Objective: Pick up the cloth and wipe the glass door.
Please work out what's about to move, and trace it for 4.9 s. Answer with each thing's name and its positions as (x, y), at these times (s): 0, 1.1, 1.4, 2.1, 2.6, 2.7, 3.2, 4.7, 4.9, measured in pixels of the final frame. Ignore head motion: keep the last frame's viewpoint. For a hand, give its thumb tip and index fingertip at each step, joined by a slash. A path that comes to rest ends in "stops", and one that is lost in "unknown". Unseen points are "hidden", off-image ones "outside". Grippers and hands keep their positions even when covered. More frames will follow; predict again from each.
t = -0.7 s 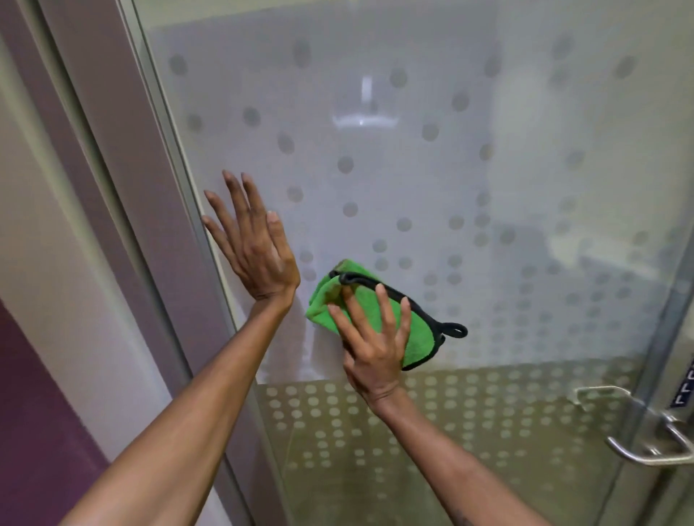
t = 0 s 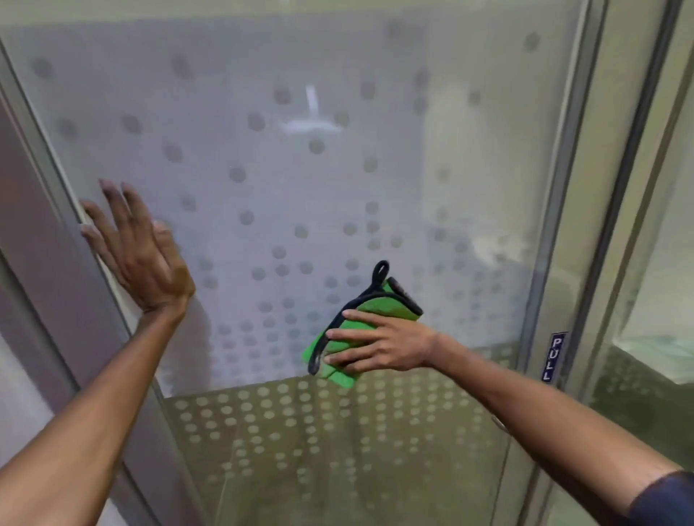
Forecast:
green cloth with black trim: (363, 325) (401, 341) (294, 365) (264, 391) (361, 446) (415, 463) outside outside outside
left hand: (149, 225)/(118, 189) (149, 226)/(117, 191) (150, 225)/(117, 189) (151, 241)/(144, 206) (333, 316)/(364, 344) (380, 335)/(406, 358) (679, 317)/(652, 348) outside outside
right hand: (364, 353)/(351, 358) (373, 331)/(402, 310) (263, 363)/(273, 333) (266, 355)/(259, 337) (384, 388)/(358, 375) (432, 400)/(406, 382) outside outside outside

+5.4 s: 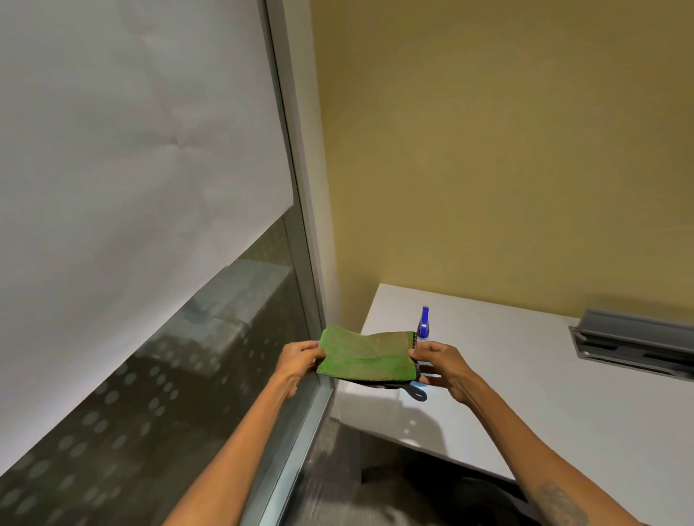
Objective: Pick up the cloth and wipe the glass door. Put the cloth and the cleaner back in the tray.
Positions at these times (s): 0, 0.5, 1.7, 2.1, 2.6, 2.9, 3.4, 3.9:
green cloth with black trim: (369, 357) (371, 381) (366, 396) stops
blue cleaner spray bottle: (422, 339) (422, 339) (419, 351) (413, 311) (375, 325) (374, 341) (373, 339) (366, 341)
left hand: (324, 359)/(327, 349) (342, 372)/(343, 375) (336, 384)/(337, 373) (334, 389)/(338, 375) (337, 387)/(337, 373) (336, 389)/(336, 374) (335, 386)/(336, 373) (322, 379)/(326, 394)
right hand: (408, 355)/(411, 354) (398, 374)/(402, 376) (413, 332)/(423, 333) (405, 294)/(417, 294) (370, 307)/(379, 308) (368, 326)/(378, 324) (370, 333)/(385, 327) (364, 353)/(367, 352)

